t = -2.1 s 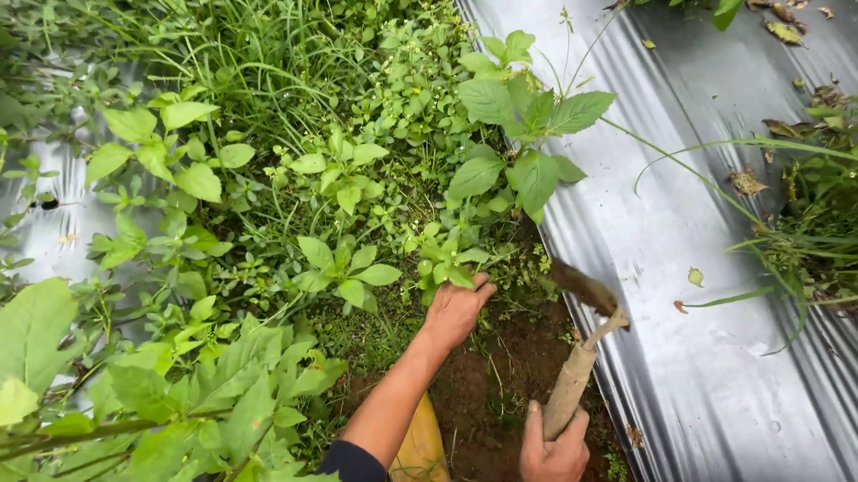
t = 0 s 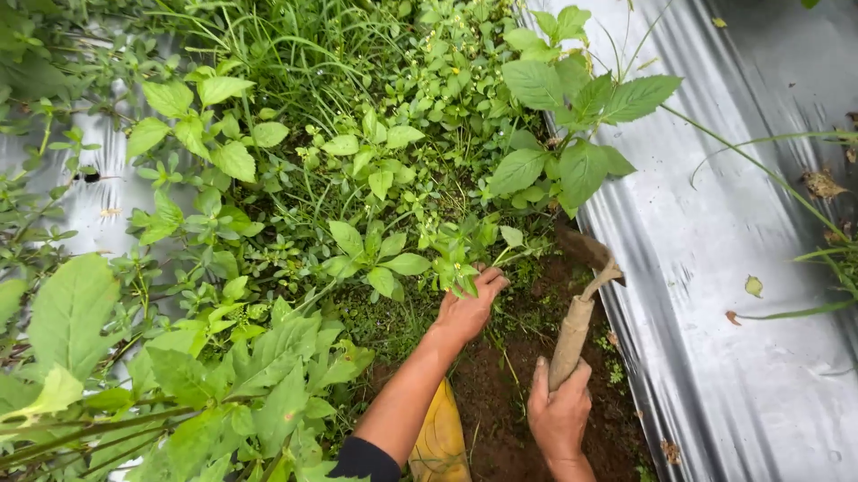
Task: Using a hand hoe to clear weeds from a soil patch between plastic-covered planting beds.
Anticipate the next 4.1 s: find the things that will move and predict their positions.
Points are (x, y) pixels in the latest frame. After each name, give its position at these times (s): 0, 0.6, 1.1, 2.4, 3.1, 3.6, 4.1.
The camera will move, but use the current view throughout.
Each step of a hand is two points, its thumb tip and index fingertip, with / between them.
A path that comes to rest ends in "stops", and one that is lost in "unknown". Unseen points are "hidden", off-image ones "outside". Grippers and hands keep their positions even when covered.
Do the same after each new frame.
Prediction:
hand hoe with wooden handle: (579, 312) (563, 285) (582, 301) (541, 295) (527, 281) (532, 325) (532, 335)
bunch of thin-stemmed weeds: (463, 257) (461, 264) (439, 276) (438, 282) stops
left hand: (459, 295)/(483, 268) (458, 284)/(475, 272) (450, 316)/(486, 289) (453, 320)/(482, 292) (443, 325)/(473, 299) stops
right hand: (541, 365)/(566, 364) (538, 344)/(559, 345) (539, 352)/(563, 352) (522, 351)/(539, 351) (516, 335)/(532, 337) (513, 381)/(531, 382) (513, 388)/(529, 386)

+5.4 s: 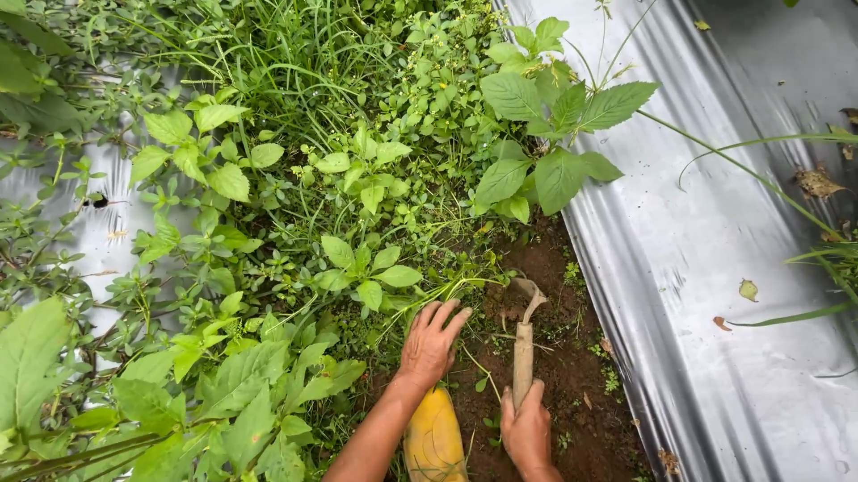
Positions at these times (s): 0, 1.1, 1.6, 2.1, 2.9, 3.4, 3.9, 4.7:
hand hoe with wooden handle: (524, 336) (533, 349) (524, 300) (522, 312) (519, 316) (518, 314) (518, 330) (524, 325)
bunch of thin-stemmed weeds: (432, 293) (430, 296) (436, 299) (435, 303) (419, 312) (416, 324) stops
left hand: (445, 340)/(467, 307) (446, 338)/(472, 326) (448, 335)/(469, 323) (451, 343)/(469, 334) (457, 311)/(452, 277) (445, 316)/(451, 283) (442, 319)/(457, 280) (435, 328)/(462, 301)
right hand: (507, 394)/(521, 393) (501, 399)/(517, 399) (509, 352)/(521, 351) (504, 365)/(524, 356) (498, 371)/(510, 370) (498, 370)/(512, 367) (496, 386)/(515, 382) (506, 382)/(522, 382)

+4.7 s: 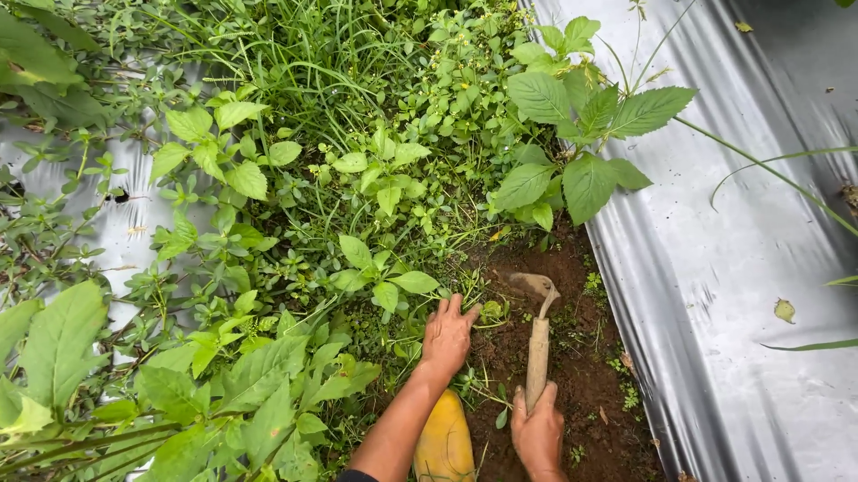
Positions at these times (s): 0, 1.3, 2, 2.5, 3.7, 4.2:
hand hoe with wooden handle: (540, 333) (528, 294) (524, 338) (532, 342) (533, 358) (524, 393)
bunch of thin-stemmed weeds: (424, 329) (420, 334) (415, 336) (419, 339) (413, 339) (401, 349)
left hand: (449, 332)/(477, 306) (447, 333)/(469, 314) (454, 347)/(463, 330) (485, 356)/(491, 320) (460, 364)/(480, 341) (449, 368)/(463, 358)
right hand: (520, 392)/(536, 392) (518, 351)/(533, 344) (504, 402)/(532, 388) (509, 405)/(527, 399) (503, 423)/(536, 410) (496, 457)/(508, 456)

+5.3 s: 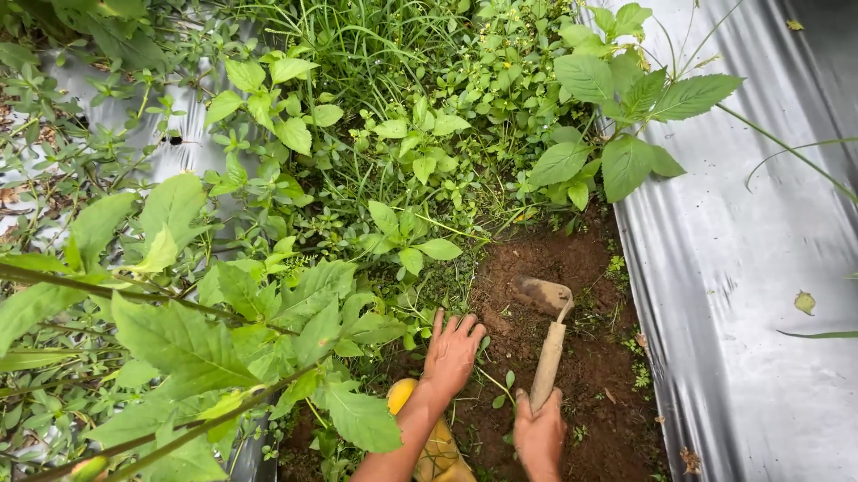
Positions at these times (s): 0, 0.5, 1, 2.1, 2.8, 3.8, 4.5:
hand hoe with wooden handle: (554, 339) (551, 336) (535, 383) (526, 339) (530, 323) (510, 284) (516, 273)
bunch of thin-stemmed weeds: (421, 321) (418, 319) (409, 310) (397, 320) (398, 324) hidden hidden
left hand: (458, 349)/(479, 331) (458, 348)/(478, 330) (449, 343)/(468, 329) (425, 353)/(446, 336) stops
right hand: (520, 391)/(539, 390) (523, 391)/(544, 394) (502, 442)/(525, 439) (497, 397)/(506, 396) (495, 376)/(501, 374) (489, 335)/(497, 331) (484, 324)/(487, 319)

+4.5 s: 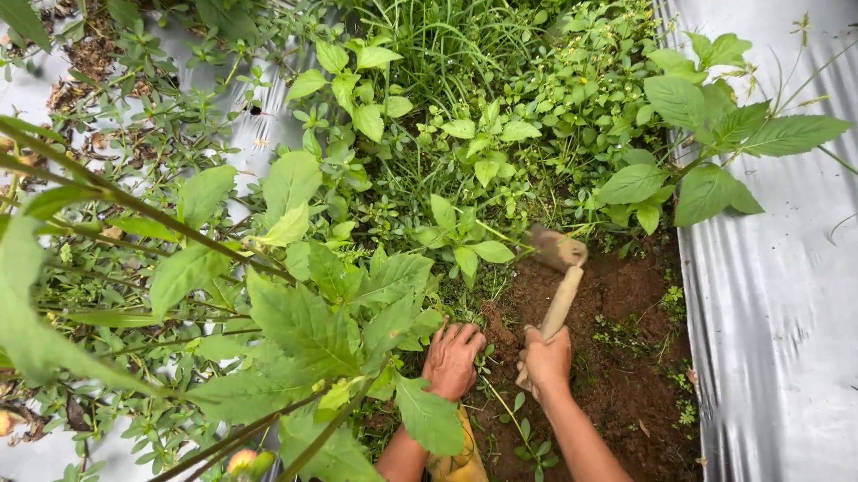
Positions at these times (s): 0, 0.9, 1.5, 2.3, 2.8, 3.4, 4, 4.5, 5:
hand hoe with wooden handle: (566, 291) (538, 329) (535, 340) (523, 363) (568, 364) (546, 359) (543, 343) (520, 366) (516, 426)
small broad-leaved weed: (459, 241) (459, 241) (459, 241) (459, 241) (456, 248) (442, 317) (453, 313) (451, 325) hidden
left hand: (461, 362)/(481, 346) (466, 365)/(482, 348) (471, 367)/(486, 348) (452, 333)/(469, 289) (477, 324)/(483, 302) (431, 349)/(431, 348) (427, 345)/(439, 334) (452, 371)/(470, 354) (451, 407)/(469, 380)
right hand: (526, 336)/(529, 332) (515, 379)/(521, 374) (509, 392)/(517, 385) (492, 419)/(513, 416) (522, 412)/(528, 414) (520, 408)/(526, 405) (512, 398)/(515, 393) (504, 437)/(533, 410) outside/(512, 481)

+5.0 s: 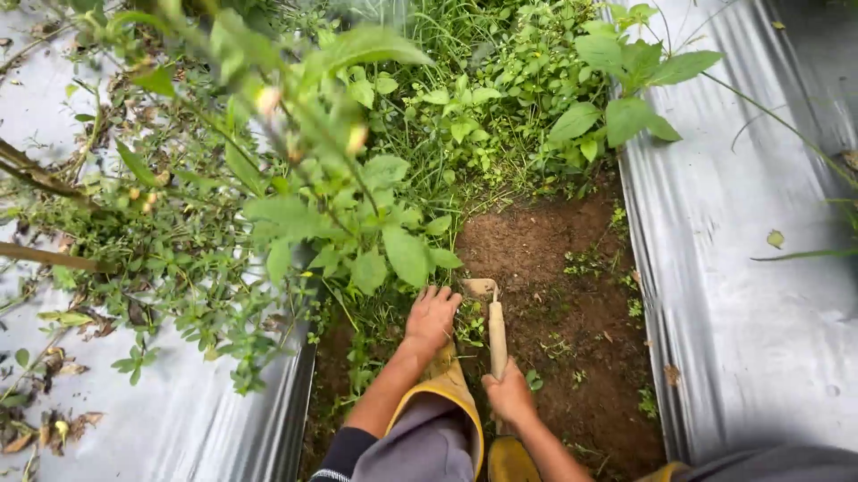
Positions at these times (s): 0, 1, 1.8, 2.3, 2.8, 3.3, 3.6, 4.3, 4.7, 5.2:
hand hoe with wooden handle: (496, 325) (538, 280) (517, 298) (483, 347) (513, 298) (499, 282) (492, 283) (486, 290) (490, 308) (478, 329)
left hand: (443, 325)/(458, 301) (435, 343)/(451, 318) (432, 347)/(451, 321) (447, 342)/(476, 309) (444, 357)/(435, 320) (448, 361)/(435, 320) (446, 362)/(437, 320) (445, 364)/(438, 320) (443, 367)/(438, 321) (445, 357)/(445, 316)
right hand: (486, 378)/(494, 372) (513, 322)/(521, 322) (499, 350)/(510, 347) (472, 403)/(484, 390) (486, 345)/(492, 344) (483, 322)/(488, 320) (480, 321)/(485, 318) (470, 323)/(476, 318) (481, 362)/(491, 349) (468, 379)/(472, 374)

